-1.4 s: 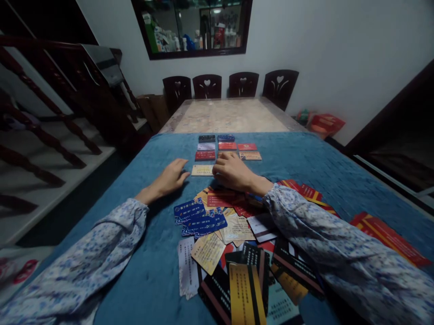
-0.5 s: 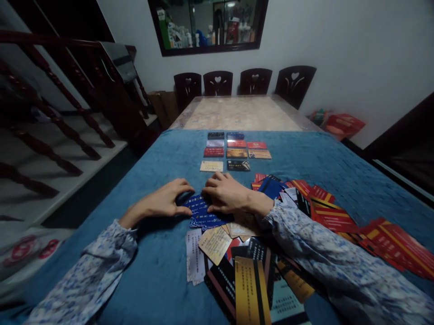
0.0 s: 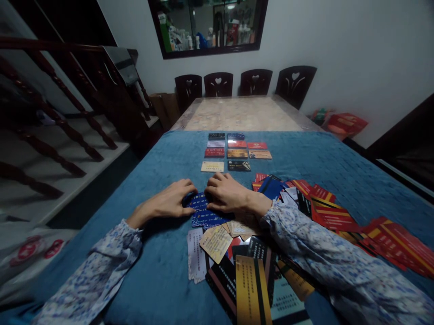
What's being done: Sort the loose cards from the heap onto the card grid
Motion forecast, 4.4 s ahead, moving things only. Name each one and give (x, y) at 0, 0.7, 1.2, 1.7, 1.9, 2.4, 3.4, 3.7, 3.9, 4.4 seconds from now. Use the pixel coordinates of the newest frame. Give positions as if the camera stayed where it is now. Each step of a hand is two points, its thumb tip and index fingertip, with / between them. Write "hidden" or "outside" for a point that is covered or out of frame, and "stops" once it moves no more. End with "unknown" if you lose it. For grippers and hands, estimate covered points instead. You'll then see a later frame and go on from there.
blue card with gold lettering: (198, 201) (203, 192) (204, 189) (203, 188) (207, 186) (220, 164) (234, 132) stops
left hand: (194, 210)/(197, 197) (200, 199)/(206, 187) (199, 197)/(204, 182) (199, 195)/(202, 183) (201, 193)/(203, 182) (209, 172)/(217, 159) (228, 139)/(228, 134) stops
right hand: (207, 208)/(208, 196) (209, 200)/(210, 186) (210, 196)/(213, 185) (211, 194)/(213, 185) (216, 194)/(214, 182) (229, 175)/(225, 161) (241, 139)/(240, 132) (241, 138)/(239, 131) (241, 139)/(239, 134) (243, 140)/(239, 136)

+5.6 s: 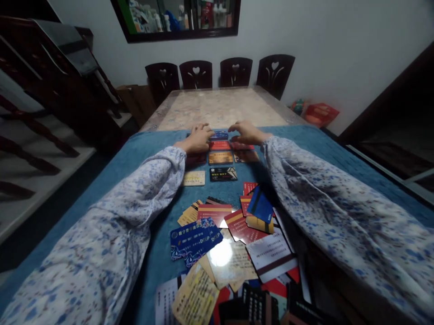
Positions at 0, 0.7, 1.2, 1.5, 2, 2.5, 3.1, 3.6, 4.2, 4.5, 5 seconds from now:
red card: (214, 215) (214, 215) (214, 215) (207, 211) (205, 210) (206, 209) (206, 206) (207, 196) (210, 195) (214, 190) (215, 189)
left hand: (208, 144)/(216, 137) (208, 188)/(217, 177) (208, 209)/(213, 197) (205, 202)/(209, 194) (203, 202)/(210, 201) (205, 212)/(205, 206) (200, 208)/(206, 209) (194, 195)/(202, 197) (195, 194)/(204, 193) (198, 193)/(207, 189) (200, 196)/(208, 193)
right hand: (231, 139)/(227, 132) (224, 176)/(219, 176) (215, 207)/(212, 202) (215, 207)/(213, 201) (213, 217)/(214, 205) (212, 209)/(216, 205) (213, 207)/(213, 204) (219, 194)/(216, 197) (224, 192)/(218, 191) (221, 191)/(214, 190) (221, 187)/(217, 187)

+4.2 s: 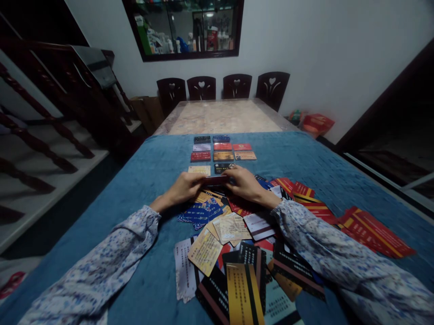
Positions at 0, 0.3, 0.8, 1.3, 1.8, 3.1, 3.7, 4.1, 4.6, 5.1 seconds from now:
red card: (216, 181) (219, 175) (220, 173) (217, 177) (217, 181) (213, 168) (201, 153) stops
left hand: (203, 182)/(210, 183) (206, 181)/(212, 178) (207, 183)/(214, 181) (205, 180)/(210, 172) (205, 183)/(214, 177) (203, 178)/(208, 161) (194, 162)/(199, 152) (192, 162)/(195, 155) (193, 162)/(196, 158) (193, 163)/(197, 159)
right hand: (226, 183)/(221, 182) (224, 180)/(218, 180) (224, 175)/(221, 176) (221, 178)/(217, 176) (221, 181)/(215, 174) (223, 173)/(219, 160) (211, 160)/(210, 153) (208, 160)/(207, 155) stops

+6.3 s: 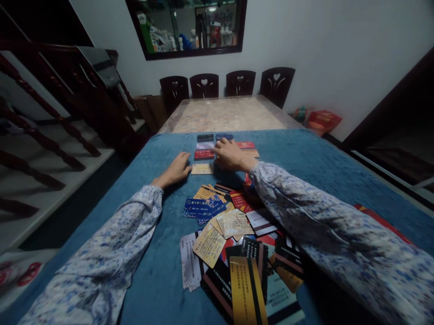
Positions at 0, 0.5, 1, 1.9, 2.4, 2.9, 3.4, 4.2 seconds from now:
blue card with gold lettering: (199, 209) (199, 209) (197, 208) (195, 209) (197, 206) (199, 199) (204, 193) (219, 170)
left hand: (190, 167)/(193, 155) (192, 182)/(198, 169) (193, 207)/(197, 193) (192, 218)/(194, 201) (192, 214)/(194, 200) (194, 210)/(198, 189) (196, 202)/(201, 183) (210, 178)/(215, 164)
right hand: (216, 160)/(213, 154) (218, 178)/(212, 168) (206, 210)/(206, 192) (205, 218)/(208, 204) (204, 219)/(206, 197) (213, 206)/(209, 191) (218, 199)/(212, 184) (232, 177)/(225, 164)

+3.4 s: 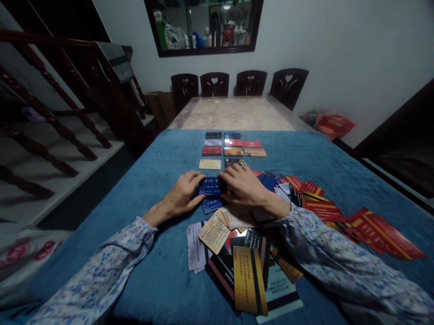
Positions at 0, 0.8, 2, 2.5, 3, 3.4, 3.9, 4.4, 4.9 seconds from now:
blue card with gold lettering: (211, 186) (227, 165) (233, 131) stops
left hand: (203, 194)/(208, 177) (217, 172)/(223, 159) (225, 138)/(226, 133) (225, 138)/(226, 134) (226, 139)/(226, 136) (225, 139)/(227, 136) (224, 136)/(227, 129) (230, 139)/(233, 135) (246, 165)/(252, 159)
right hand: (224, 193)/(219, 179) (239, 173)/(233, 160) (240, 137)/(237, 133) (239, 137)/(236, 134) (239, 138)/(236, 136) (239, 137)/(234, 134) (241, 136)/(237, 129) (253, 134)/(248, 134) (264, 152)/(262, 155)

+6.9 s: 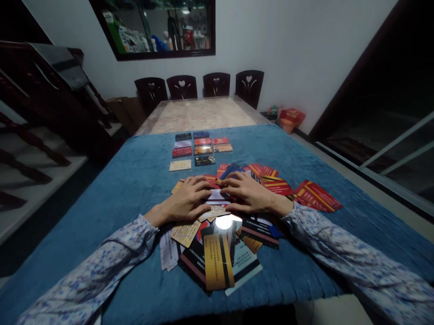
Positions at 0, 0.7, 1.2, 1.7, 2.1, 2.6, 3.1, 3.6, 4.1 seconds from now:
white card with dark stripe: (217, 197) (215, 200) (215, 197) (211, 189) (212, 186) (213, 185) (212, 182) (209, 173) (198, 158)
left hand: (211, 207)/(214, 198) (212, 208)/(211, 202) (209, 201)/(210, 204) (202, 189)/(205, 194) (200, 188)/(211, 184) (200, 186)/(211, 178) (198, 185)/(210, 175) (199, 181)/(205, 167) (188, 167)/(193, 151)
right hand: (225, 209)/(221, 197) (223, 208)/(218, 200) (222, 199)/(219, 197) (223, 188)/(215, 185) (223, 187)/(213, 180) (222, 190)/(212, 178) (222, 185)/(216, 174) (221, 179)/(214, 167) (208, 163)/(201, 152)

